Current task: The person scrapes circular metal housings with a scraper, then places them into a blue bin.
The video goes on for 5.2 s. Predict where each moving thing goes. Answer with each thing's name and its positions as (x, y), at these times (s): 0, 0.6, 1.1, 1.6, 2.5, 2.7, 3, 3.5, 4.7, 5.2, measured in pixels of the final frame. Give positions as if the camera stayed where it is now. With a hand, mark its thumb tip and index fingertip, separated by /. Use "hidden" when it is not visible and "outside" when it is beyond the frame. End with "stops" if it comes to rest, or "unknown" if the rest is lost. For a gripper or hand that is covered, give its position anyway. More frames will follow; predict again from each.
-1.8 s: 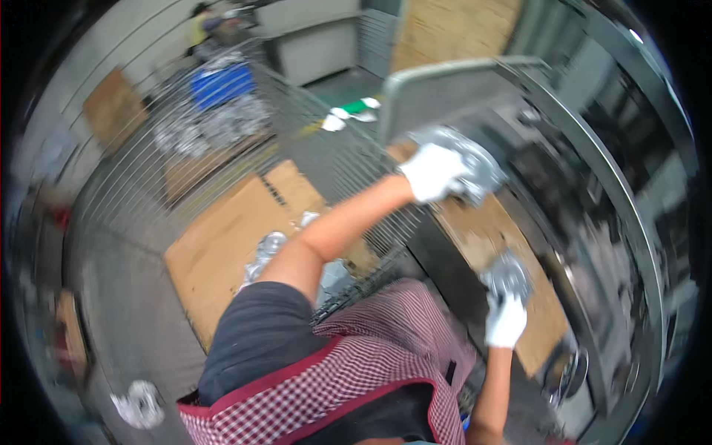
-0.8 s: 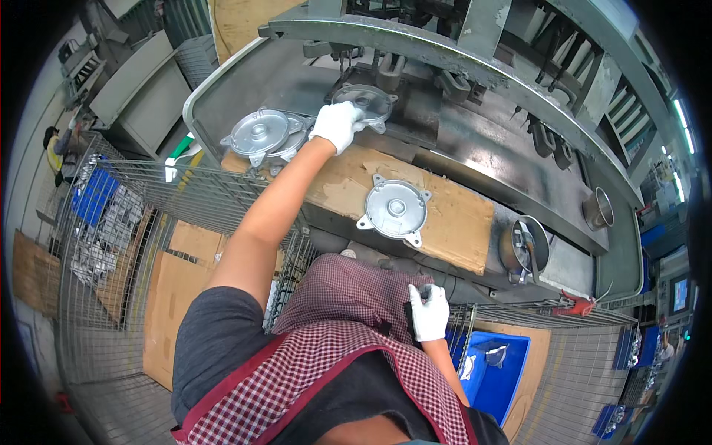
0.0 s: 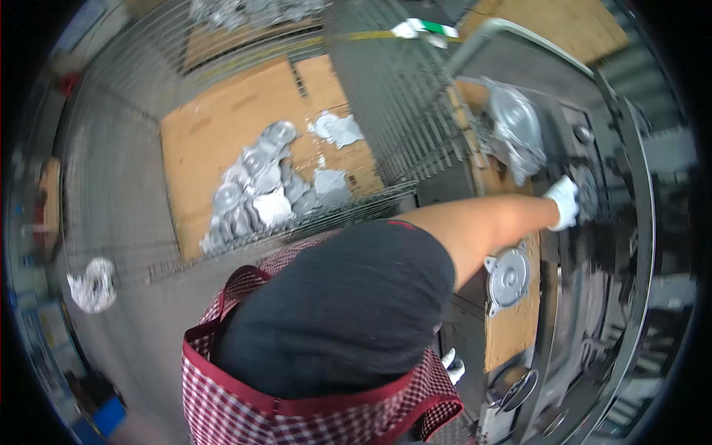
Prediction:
round silver metal housing: (508, 278) (511, 277) (511, 279) (512, 281) (514, 283) (514, 284) (514, 285) hidden (511, 367) (419, 415)
red-handled air gun tool: outside outside outside (496, 343) (499, 360) (501, 352) (524, 332) (514, 339) outside outside
left hand: (565, 223)/(563, 217) (501, 261)/(520, 240) (478, 267)/(513, 246) (480, 267)/(514, 247) (481, 266)/(516, 242) stops
right hand: (454, 350)/(454, 358) outside outside (482, 341)/(486, 351) (484, 358)/(486, 369) (489, 352)/(491, 363) (513, 329)/(512, 341) (503, 339)/(502, 349) (479, 435)/(475, 434) (400, 408)/(405, 404)

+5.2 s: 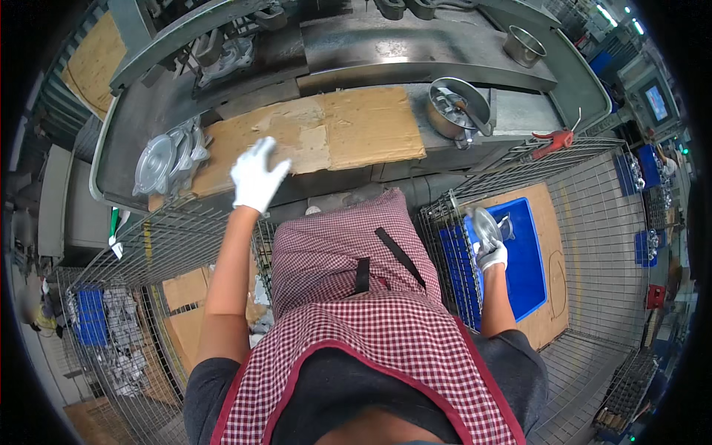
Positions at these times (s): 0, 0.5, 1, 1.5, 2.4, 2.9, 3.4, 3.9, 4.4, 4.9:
round silver metal housing: (485, 228) (480, 255) (480, 255) (480, 255) (480, 255) hidden hidden hidden hidden hidden
long thin brush: (468, 113) (468, 113) (380, 45) (297, 20) hidden hidden hidden hidden hidden hidden
left hand: (291, 165)/(274, 142) (277, 155)/(262, 139) (278, 155)/(264, 140) (278, 155)/(265, 140) (276, 153)/(262, 138) (277, 193)/(266, 176) (272, 307)/(269, 308) (296, 342)/(301, 350) (278, 311)/(284, 318) (282, 285)/(274, 288)
right hand: (490, 237)/(487, 229) (499, 142)/(513, 138) (409, 69)/(410, 51) (299, 23)/(311, 22) (494, 105)/(500, 107) (506, 125)/(518, 121) (513, 139)/(519, 138) (423, 129)/(428, 117) (178, 196)/(163, 194) (187, 173)/(175, 164)

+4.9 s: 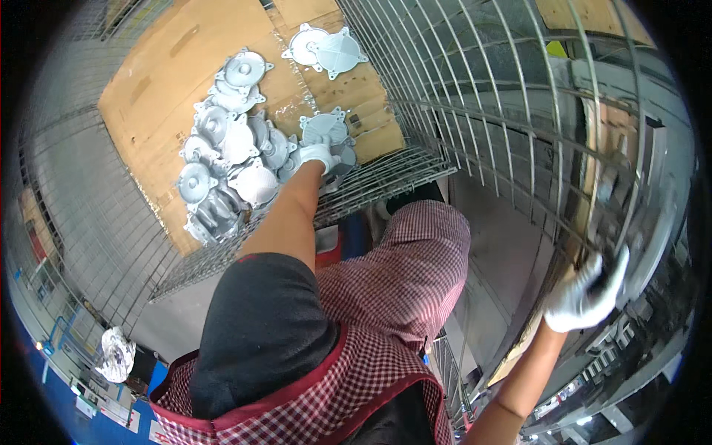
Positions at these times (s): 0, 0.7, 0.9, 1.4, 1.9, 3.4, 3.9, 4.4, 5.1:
round silver metal housing: hidden (342, 153) (342, 153) (341, 124) (340, 144) (654, 295) (657, 291) (665, 248) (664, 205)
round silver metal housing: (324, 129) (333, 126) (329, 124) (315, 102) stops
long thin brush: hidden hidden hidden hidden hidden (547, 382) (547, 382) (507, 393) (502, 388)
left hand: (337, 158)/(329, 140) (340, 138)/(329, 113) (341, 160)/(347, 133) (337, 137)/(336, 127) (346, 151)/(345, 147) (616, 311)/(641, 299) (633, 299)/(662, 290) unknown
right hand: (601, 254)/(623, 246) (603, 293)/(625, 291) (600, 290)/(622, 285) (598, 284)/(627, 284) (590, 282)/(620, 277) (536, 396)/(536, 393) (539, 393)/(537, 391) (498, 405)/(497, 403) (479, 403)/(482, 409)

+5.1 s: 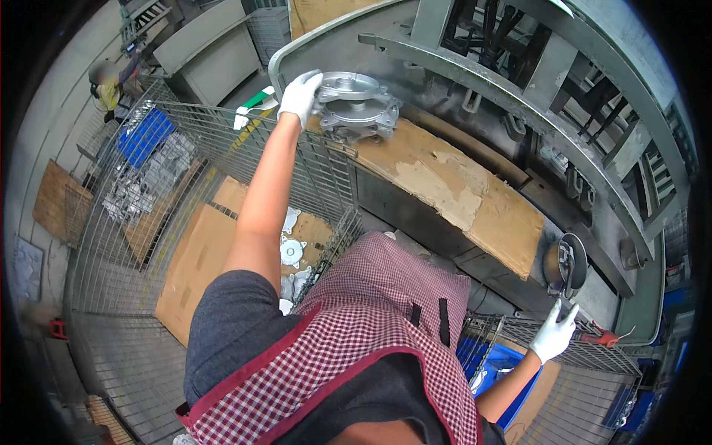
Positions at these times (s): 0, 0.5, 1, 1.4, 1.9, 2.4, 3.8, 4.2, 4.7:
round silver metal housing: (558, 158) (558, 158) (558, 158) (558, 158) (558, 158) (558, 158) (456, 83) (440, 142) (457, 195)
round silver metal housing: (347, 86) (361, 102) (360, 103) (350, 83) (346, 89) (346, 89) (346, 89) (346, 89) (391, 94)
red-handled air gun tool: (604, 338) (604, 338) (606, 339) (608, 339) (558, 249) (574, 182) (600, 332) stops
left hand: (322, 79)/(317, 73) (342, 144)/(340, 107) (338, 118)/(345, 101) (346, 110)/(338, 92) (298, 86)/(292, 79) (293, 92)/(294, 87) (304, 94)/(308, 93) (312, 95)/(303, 91) (388, 118)/(381, 108)
right hand: (560, 301)/(578, 304) (601, 333)/(608, 353) (603, 326)/(607, 343) (607, 329)/(605, 339) (552, 250)/(556, 249) (563, 182)/(569, 190) (455, 116)/(463, 107) (433, 172)/(442, 166) (462, 252)/(478, 239)

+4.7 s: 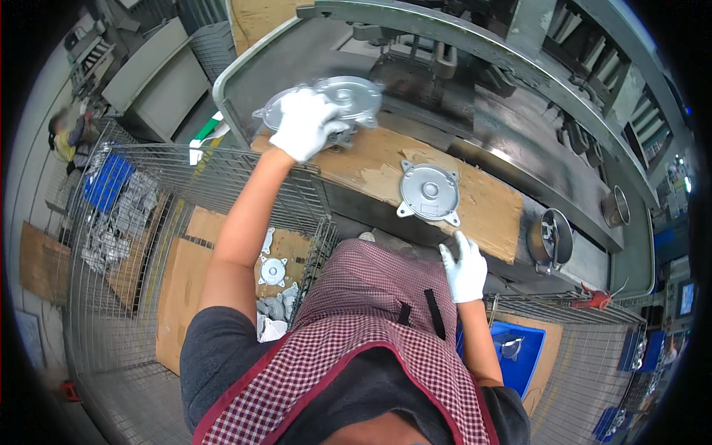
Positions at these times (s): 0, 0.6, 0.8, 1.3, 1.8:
round silver metal housing: (344, 100) (401, 75) stops
red-handled air gun tool: (596, 299) (596, 299) (596, 299) (600, 300) (488, 244)
left hand: (345, 128)/(336, 118) (400, 87)/(403, 84) (417, 104)/(414, 92) (411, 176)/(406, 158) (412, 218)/(405, 180)
right hand: (444, 249)/(458, 233) (471, 282)/(485, 272) (487, 288)/(501, 281) (597, 288)/(596, 303) (485, 255)/(497, 244)

